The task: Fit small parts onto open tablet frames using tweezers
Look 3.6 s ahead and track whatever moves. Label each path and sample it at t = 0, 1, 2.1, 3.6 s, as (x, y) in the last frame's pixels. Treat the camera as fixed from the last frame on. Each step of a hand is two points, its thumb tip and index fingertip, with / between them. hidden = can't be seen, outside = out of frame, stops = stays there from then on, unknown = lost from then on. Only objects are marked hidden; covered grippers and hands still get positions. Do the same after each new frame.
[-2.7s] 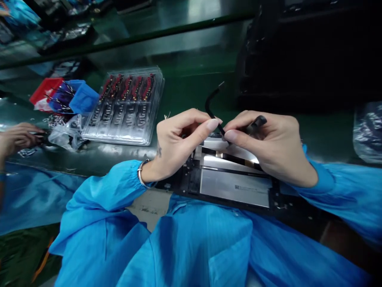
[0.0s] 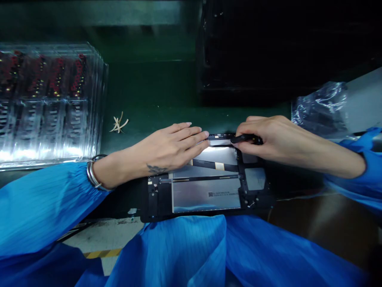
black tweezers: (248, 140) (247, 266) hidden hidden
open black tablet frame: (208, 177) (205, 175) hidden (219, 108)
left hand: (194, 156)/(208, 143) (213, 133)/(220, 133) (220, 156)/(221, 162) (213, 130)/(192, 114)
right hand: (235, 143)/(243, 147) (316, 260)/(215, 231) unknown

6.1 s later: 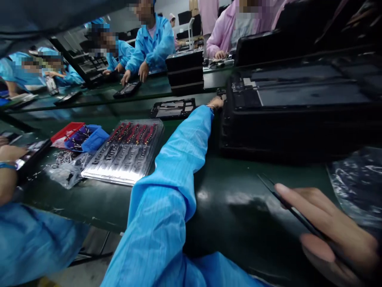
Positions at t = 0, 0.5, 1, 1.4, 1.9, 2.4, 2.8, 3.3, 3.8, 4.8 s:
black tweezers: hidden (369, 219) hidden outside outside hidden hidden hidden (267, 168) (260, 171)
open black tablet frame: hidden hidden hidden (223, 217) (238, 225) stops

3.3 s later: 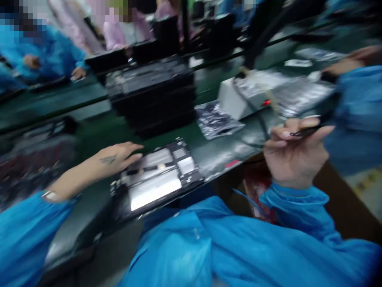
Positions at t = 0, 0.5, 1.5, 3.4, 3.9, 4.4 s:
black tweezers: (306, 132) (153, 132) (152, 136) hidden (114, 164) (117, 150)
thin black flex cable: hidden hidden hidden (9, 171) (48, 137) (112, 159)
left hand: (145, 155)/(148, 148) (139, 162)/(148, 157) (138, 161)/(148, 159) (7, 179)/(12, 174) (39, 151)/(61, 148) (126, 182)/(131, 176)
right hand: (325, 127)/(307, 127) (144, 139)/(146, 142) (146, 145)/(147, 147) unknown

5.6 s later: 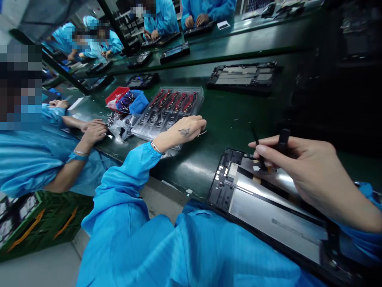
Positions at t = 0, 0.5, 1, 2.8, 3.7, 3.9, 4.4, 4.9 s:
black tweezers: (282, 143) (286, 140) (328, 128) hidden (350, 154) (369, 173) (369, 194) (367, 194)
thin black flex cable: (257, 143) (258, 131) (278, 130) hidden (272, 138) (295, 158) (300, 178) (302, 179)
left hand: (201, 128)/(202, 132) (254, 128)/(258, 131) (276, 151)/(269, 137) (222, 188)/(221, 178) (281, 148)/(261, 148) (259, 149)/(247, 152) (270, 170)/(271, 168) (272, 176)/(274, 175)
right hand: (251, 148)/(251, 148) (253, 146)/(252, 147) (279, 131)/(278, 135) unknown

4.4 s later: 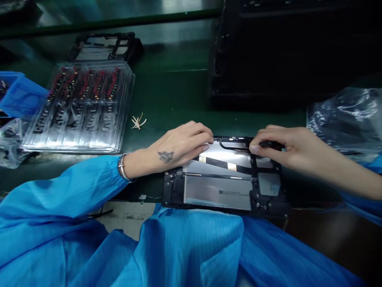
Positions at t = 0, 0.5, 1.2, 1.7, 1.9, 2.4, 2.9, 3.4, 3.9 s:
black tweezers: (270, 145) (269, 145) (270, 144) (265, 146) (264, 146) (261, 144) (235, 240) (236, 213) hidden
thin black flex cable: (232, 147) (233, 147) (235, 147) (234, 147) (234, 147) (241, 145) (235, 151) (239, 150) hidden
left hand: (209, 148)/(211, 145) (212, 153)/(215, 150) (213, 155)/(221, 144) (211, 154)/(221, 144) (212, 150)/(222, 145) (227, 149)/(238, 142) (227, 136)/(219, 140) (235, 134)/(232, 135) unknown
right hand: (246, 146)/(249, 151) (246, 147)/(249, 150) (250, 145)/(253, 149) (248, 145)/(250, 151) (249, 146)/(251, 151) (254, 142)/(254, 145) (250, 272)/(207, 206) (216, 214)/(202, 214) unknown

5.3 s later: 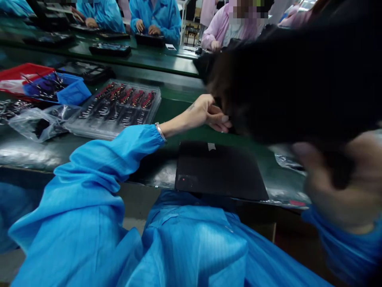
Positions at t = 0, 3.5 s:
open black tablet frame: (292, 88) (291, 67)
left hand: (233, 122)/(228, 118) (265, 33)/(262, 30)

